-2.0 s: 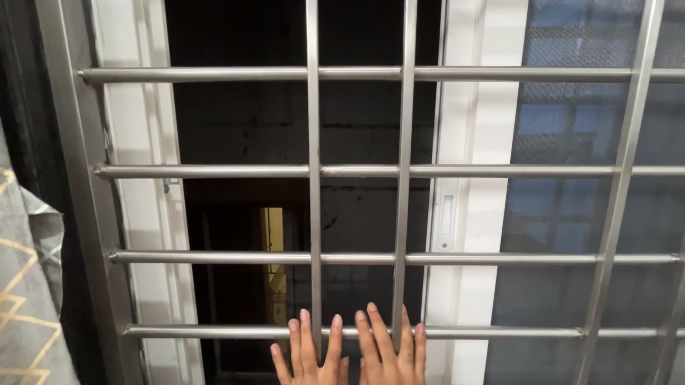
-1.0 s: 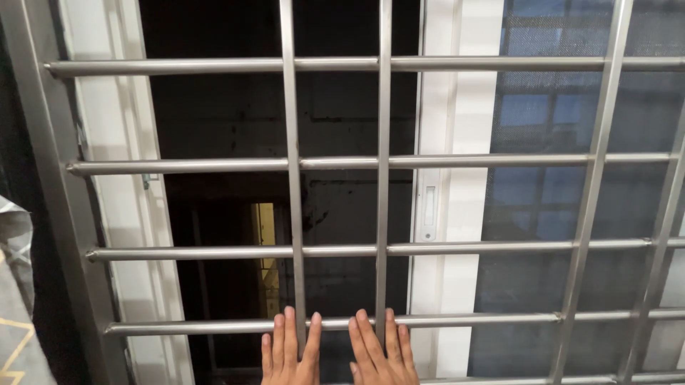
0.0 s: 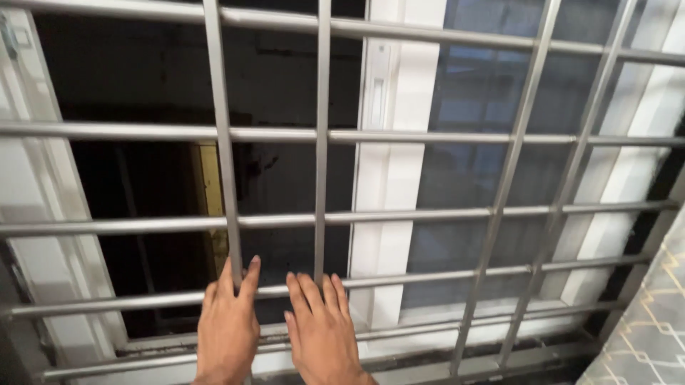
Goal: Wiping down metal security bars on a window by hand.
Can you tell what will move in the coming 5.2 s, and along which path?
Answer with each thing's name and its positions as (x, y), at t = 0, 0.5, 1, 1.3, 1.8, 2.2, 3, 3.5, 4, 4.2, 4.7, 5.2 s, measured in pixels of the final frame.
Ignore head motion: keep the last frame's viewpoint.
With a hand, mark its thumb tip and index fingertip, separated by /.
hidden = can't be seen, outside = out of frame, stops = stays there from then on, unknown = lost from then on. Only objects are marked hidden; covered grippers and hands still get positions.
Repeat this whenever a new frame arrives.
left hand: (241, 308)/(255, 259) (244, 271)/(255, 237) (266, 296)/(255, 245) (265, 297)/(249, 248) (265, 326)/(269, 280) (276, 340)/(258, 294) (246, 357)/(239, 306) (299, 330)/(279, 284) (316, 383)/(301, 339) outside/(310, 348) (361, 349)/(336, 297) (390, 325)/(377, 274)
right hand: (287, 317)/(292, 277) (300, 299)/(296, 248) (272, 283)/(281, 232) (262, 291)/(259, 241) (281, 312)/(300, 258) (280, 339)/(294, 288) (289, 352)/(292, 297) (303, 343)/(328, 288) (317, 382)/(327, 328) outside/(330, 341) (374, 335)/(398, 282) (445, 311)/(450, 269)

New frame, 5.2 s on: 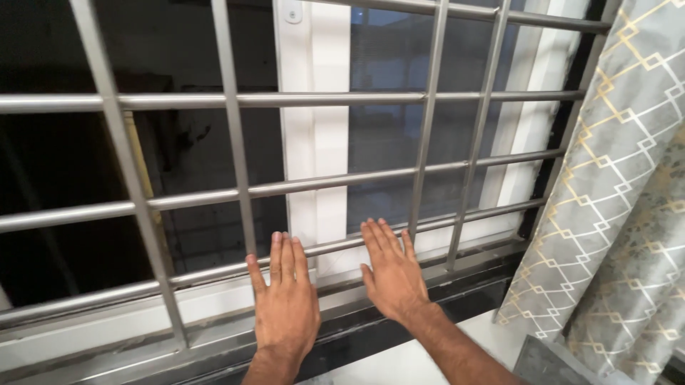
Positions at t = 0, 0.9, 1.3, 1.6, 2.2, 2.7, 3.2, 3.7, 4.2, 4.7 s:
left hand: (311, 285)/(294, 238) (304, 277)/(303, 266) (326, 282)/(316, 247) (325, 243)/(306, 209) (338, 262)/(329, 252) (312, 288)/(314, 244) (318, 274)/(303, 269) (315, 254)/(303, 279) (317, 262)/(308, 266) (323, 289)/(311, 260)
right hand: (364, 265)/(366, 225) (352, 257)/(363, 246) (385, 267)/(382, 248) (403, 238)/(405, 196) (365, 272)/(351, 236) (377, 270)/(360, 237) (372, 274)/(375, 248) (346, 280)/(346, 254) (339, 291)/(327, 250) (365, 284)/(356, 243)

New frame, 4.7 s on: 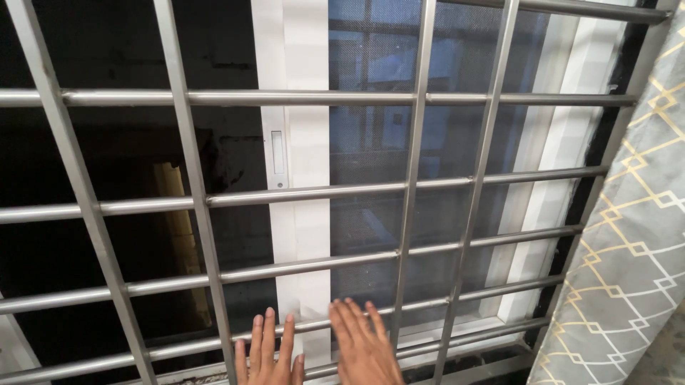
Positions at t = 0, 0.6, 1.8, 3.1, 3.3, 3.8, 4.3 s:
left hand: (299, 354)/(287, 321) (271, 309)/(221, 278) (275, 296)/(255, 261) (312, 283)/(303, 255) (313, 269)/(303, 252) (301, 276)/(284, 259) (280, 269)/(279, 218)
right hand: (344, 354)/(336, 306) (367, 303)/(388, 254) (368, 285)/(381, 240) (354, 295)/(339, 247) (371, 277)/(360, 238) (380, 280)/(372, 247) (388, 271)/(381, 237)

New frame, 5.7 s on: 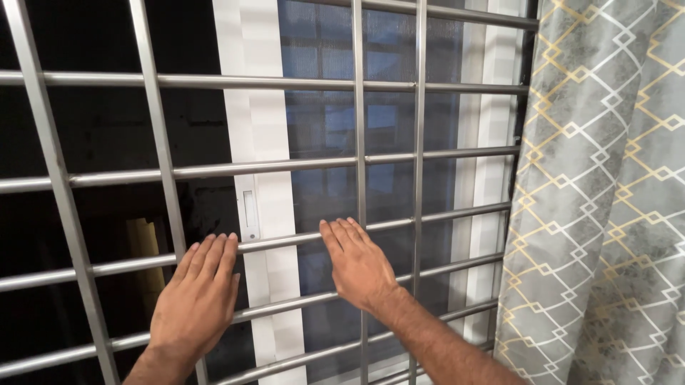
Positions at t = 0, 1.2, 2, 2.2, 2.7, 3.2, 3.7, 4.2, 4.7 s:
left hand: (237, 279)/(233, 235) (228, 255)/(191, 208) (223, 199)/(190, 150) (218, 205)/(192, 159) (212, 222)/(191, 176) (249, 177)/(230, 158) (260, 189)/(250, 181) (224, 202)/(209, 185) (242, 207)/(235, 181)
right hand: (340, 262)/(326, 221) (332, 251)/(341, 203) (332, 194)/(337, 153) (334, 202)/(336, 162) (324, 204)/(334, 162) (307, 188)/(328, 164) (267, 192)/(272, 180) (297, 194)/(312, 181) (310, 209)/(310, 172)

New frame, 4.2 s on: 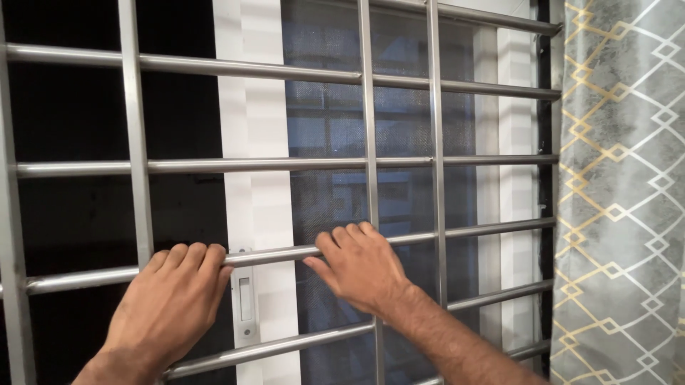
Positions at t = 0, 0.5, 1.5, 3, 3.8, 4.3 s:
left hand: (226, 278)/(210, 257) (246, 283)/(239, 251) (239, 314)/(214, 254) (266, 207)/(271, 156) (177, 233)/(174, 177) (198, 253)/(171, 191)
right hand: (309, 264)/(325, 248) (324, 282)/(323, 238) (327, 297)/(327, 247) (289, 198)/(282, 156) (332, 217)/(331, 169) (309, 227)/(336, 174)

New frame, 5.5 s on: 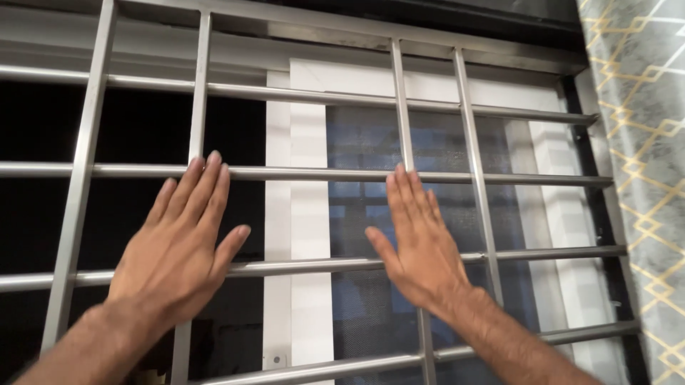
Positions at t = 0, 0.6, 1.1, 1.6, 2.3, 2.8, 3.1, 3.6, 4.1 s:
left hand: (242, 232)/(227, 169) (283, 190)/(253, 192) (281, 197)/(258, 195) (269, 212)/(282, 168) (276, 232)/(295, 172) (243, 219)/(214, 152) (257, 230)/(226, 160) (275, 169)/(242, 109) (297, 119)/(282, 76)
right hand: (373, 231)/(394, 178) (365, 207)/(366, 177) (362, 208)/(369, 185) (363, 202)/(367, 165) (351, 212)/(358, 166) (379, 206)/(400, 157) (397, 203)/(426, 158) (391, 178)/(422, 134) (392, 124)/(413, 89)

